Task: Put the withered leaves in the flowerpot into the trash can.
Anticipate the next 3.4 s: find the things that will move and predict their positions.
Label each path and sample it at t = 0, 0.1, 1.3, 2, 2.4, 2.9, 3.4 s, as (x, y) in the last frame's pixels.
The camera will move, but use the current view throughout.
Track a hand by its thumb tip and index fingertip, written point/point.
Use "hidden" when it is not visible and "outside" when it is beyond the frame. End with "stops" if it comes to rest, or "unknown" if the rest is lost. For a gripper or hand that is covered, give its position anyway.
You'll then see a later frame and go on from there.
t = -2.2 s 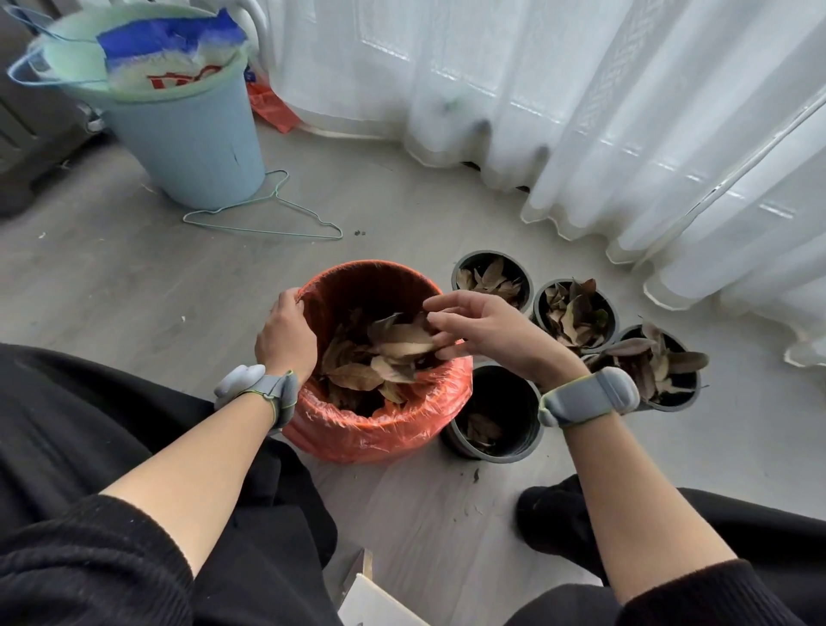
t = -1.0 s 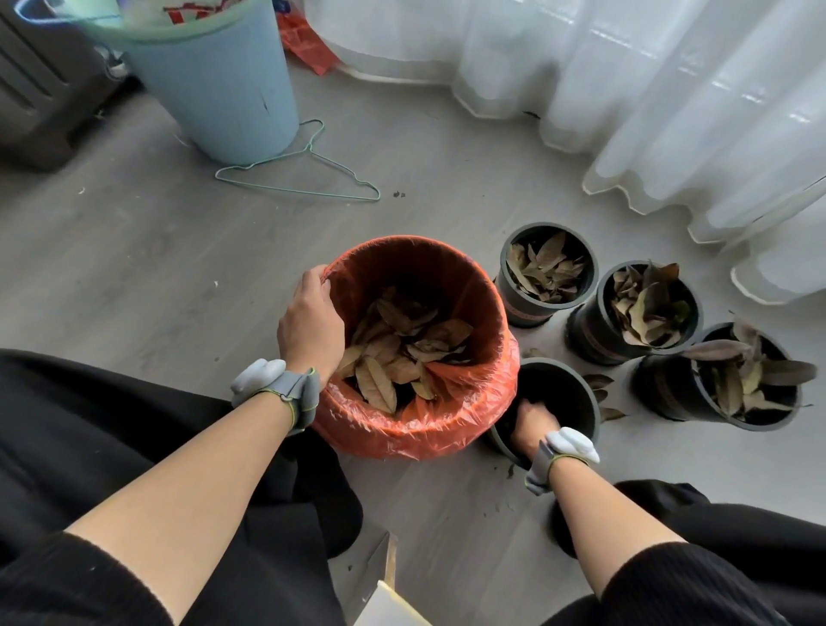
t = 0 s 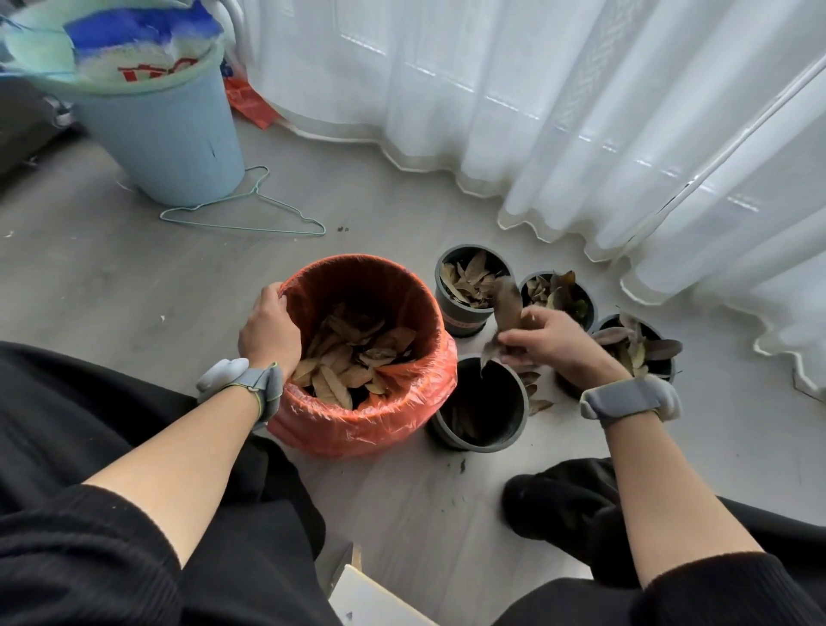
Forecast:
trash can with red bag: (363, 355) (363, 354) (436, 358) (576, 407) (588, 401) (583, 400) (580, 406)
dark plastic flowerpot: (480, 404) (480, 404) (551, 439) (648, 534) stops
bunch of withered leaves: (506, 310) (502, 281) (467, 358) hidden hidden hidden hidden
left hand: (279, 299)/(279, 292) (279, 298)/(280, 291) (379, 279)/(383, 276) (547, 317)/(546, 312) (569, 308)/(571, 305) (562, 310)/(563, 308) (564, 312)/(565, 309)
right hand: (497, 341)/(502, 330) (488, 313)/(492, 303) (609, 464)/(608, 454) (709, 570)/(716, 566) (618, 513)/(649, 514) (620, 502)/(620, 507) (701, 511)/(714, 521)

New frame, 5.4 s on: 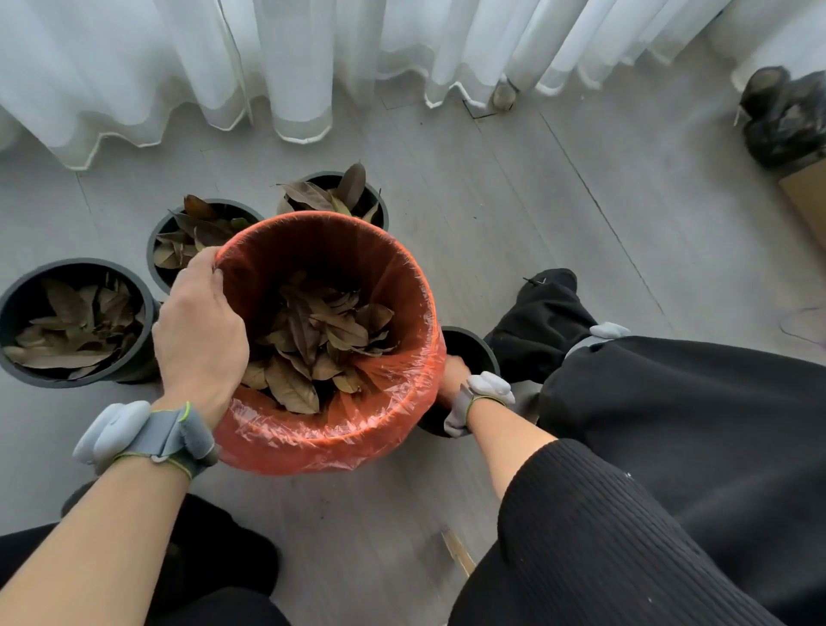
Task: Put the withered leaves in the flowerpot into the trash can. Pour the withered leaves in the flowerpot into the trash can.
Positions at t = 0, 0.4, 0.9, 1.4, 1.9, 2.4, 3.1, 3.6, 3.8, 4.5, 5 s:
trash can with red bag: (329, 342) (328, 360) (344, 368) (346, 361) (374, 336) (478, 255) (632, 128) (547, 215) (549, 218) (542, 209) (529, 229)
dark plastic flowerpot: (461, 374) (461, 374) (461, 374) (461, 374) (474, 402) (501, 389) (481, 332) (460, 360) (449, 363) (428, 360) (428, 360)
small withered leaf: hidden (461, 371) (462, 314) hidden hidden hidden hidden hidden hidden hidden hidden
left hand: (211, 273)/(224, 254) (207, 283)/(223, 268) (220, 289)/(241, 270) (228, 283)/(245, 258) (255, 231)/(271, 216) (349, 130)/(343, 84) (511, 43)/(509, 7) (476, 179)/(466, 170) (495, 178)/(477, 176) (375, 211)/(358, 174) (407, 239)/(401, 204)
right hand: (432, 373)/(437, 371) (459, 377)/(464, 376) (471, 309)/(480, 308) (413, 307)/(414, 296) (508, 401)/(505, 391) (535, 419)/(537, 398) (523, 333)/(539, 346) (501, 381)/(496, 363) (487, 387)/(481, 370) (511, 234)/(503, 229) (502, 280)/(489, 266)

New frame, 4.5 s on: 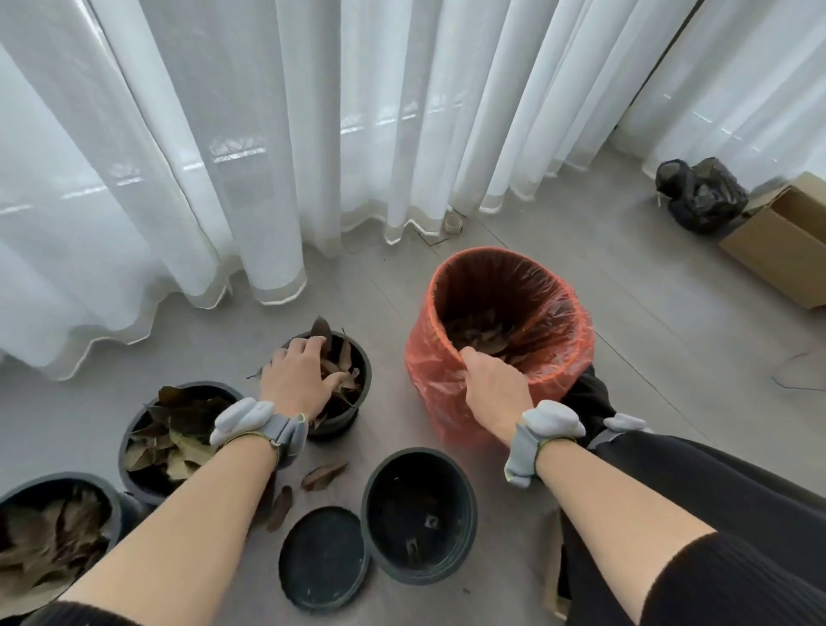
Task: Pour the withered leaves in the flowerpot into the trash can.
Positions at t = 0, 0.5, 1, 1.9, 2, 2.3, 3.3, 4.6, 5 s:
trash can with red bag: (497, 339) (489, 361) (488, 364) (489, 364) (481, 360) (462, 360) (462, 363) (454, 357) (460, 355)
bunch of withered leaves: (329, 361) (327, 362) (355, 345) hidden hidden hidden hidden hidden hidden
bunch of withered leaves: hidden hidden hidden hidden hidden (332, 375) (325, 361) (445, 367) (445, 367)
bunch of withered leaves: hidden hidden hidden hidden hidden hidden hidden (341, 382) (328, 368)
left hand: (343, 367)/(323, 335) (379, 384)/(369, 351) (342, 339)/(344, 311) (365, 311)/(375, 296) (325, 344)/(322, 319) (331, 388)/(319, 352) (324, 345)/(311, 329) (344, 405)/(331, 369) (317, 379)/(322, 371)
right hand: (474, 367)/(466, 362) (476, 415)/(460, 402) (461, 418)/(462, 399) (443, 402)/(441, 379) (434, 395)/(425, 381) (414, 401)/(405, 394) (429, 412)/(416, 401) (434, 405)/(422, 402) (440, 403)/(431, 403)

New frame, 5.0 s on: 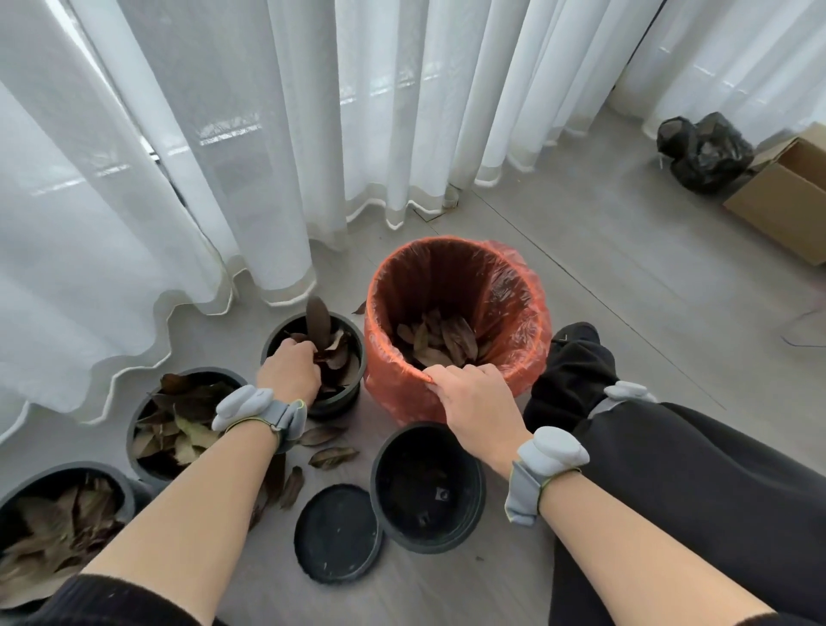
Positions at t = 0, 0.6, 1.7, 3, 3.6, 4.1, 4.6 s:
trash can with red bag: (456, 327) (452, 330) (467, 339) (250, 183) outside outside outside
dark plastic flowerpot: (427, 487) (427, 487) (427, 487) (427, 487) (427, 487) (427, 487) (419, 472)
bunch of withered leaves: (323, 348) (319, 347) (455, 352) hidden hidden hidden hidden
left hand: (311, 360)/(316, 352) (298, 331)/(297, 341) (396, 316)/(346, 297) outside unknown
right hand: (438, 376)/(428, 377) (436, 382)/(431, 386) (522, 377)/(530, 346) (433, 268)/(429, 223) outside (134, 623)/(143, 570) (330, 550)/(344, 501)

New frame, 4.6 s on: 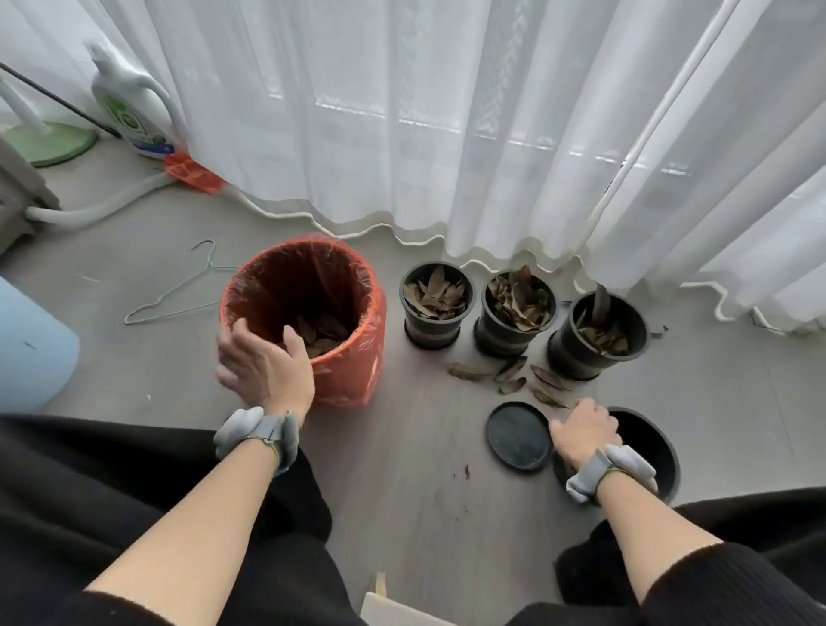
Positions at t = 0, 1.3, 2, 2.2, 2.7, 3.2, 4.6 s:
dark plastic flowerpot: (622, 458) (561, 454) (728, 410) (733, 402) stops
dark round pot saucer: (519, 435) (518, 470) (665, 415) stops
brown withered leaf: hidden hidden hidden hidden (591, 301) (596, 279) hidden
thin curled withered leaf: (658, 333) (658, 333) (658, 333) (658, 333) (658, 333) (643, 313) hidden
left hand: (288, 333)/(245, 327) (469, 381)/(470, 382) (636, 281)/(637, 274) (633, 255)/(633, 252) (583, 298)/(583, 286) (594, 282)/(584, 282) (479, 358)/(485, 362)
right hand: (558, 420)/(580, 410) (560, 499)/(549, 492) (709, 425)/(705, 419) (699, 374)/(721, 365) (667, 346)/(661, 334) (648, 311)/(652, 318) (596, 362)/(596, 348)

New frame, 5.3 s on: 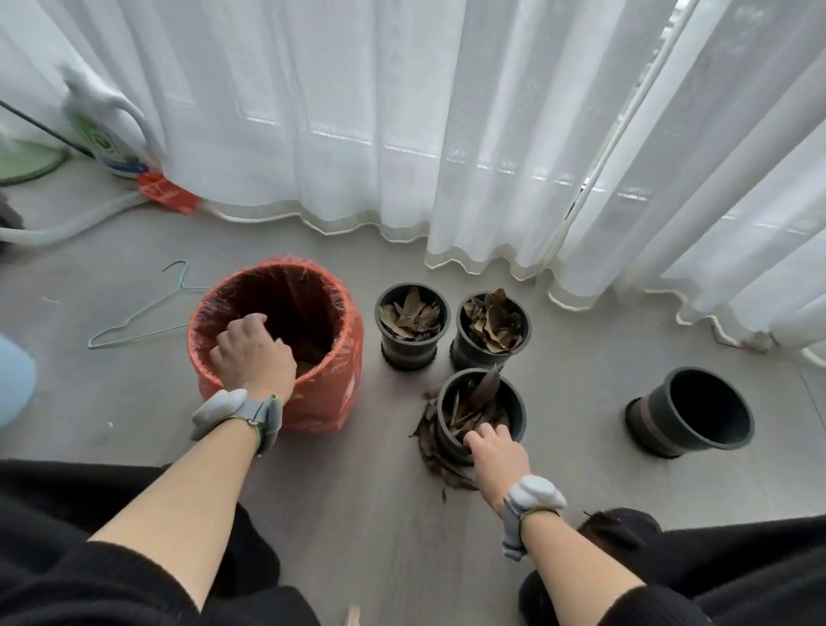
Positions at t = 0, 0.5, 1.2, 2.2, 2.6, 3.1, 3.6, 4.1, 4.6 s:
trash can with red bag: (280, 343) (294, 354) (313, 385) (330, 394) (335, 396) (338, 401) (345, 403) (339, 400) (334, 394)
dark plastic flowerpot: (478, 416) (446, 409) stops
bunch of withered leaves: hidden (450, 390) (435, 404) (486, 377) (420, 330) (325, 410) hidden hidden hidden
bunch of withered leaves: hidden hidden hidden (438, 414) (438, 414) (438, 414) (431, 392) (432, 391) (456, 356)
left hand: (278, 341)/(260, 319) (237, 391)/(210, 381) (233, 422)/(197, 389) (254, 428)/(220, 387) stops
right hand: (485, 456)/(472, 441) (451, 415)/(452, 397) (444, 415)/(433, 409) (478, 386)/(477, 377) (413, 337)/(411, 324) (438, 373)/(445, 365) (412, 405)/(437, 401) (428, 394)/(437, 399) (454, 351)/(458, 351)

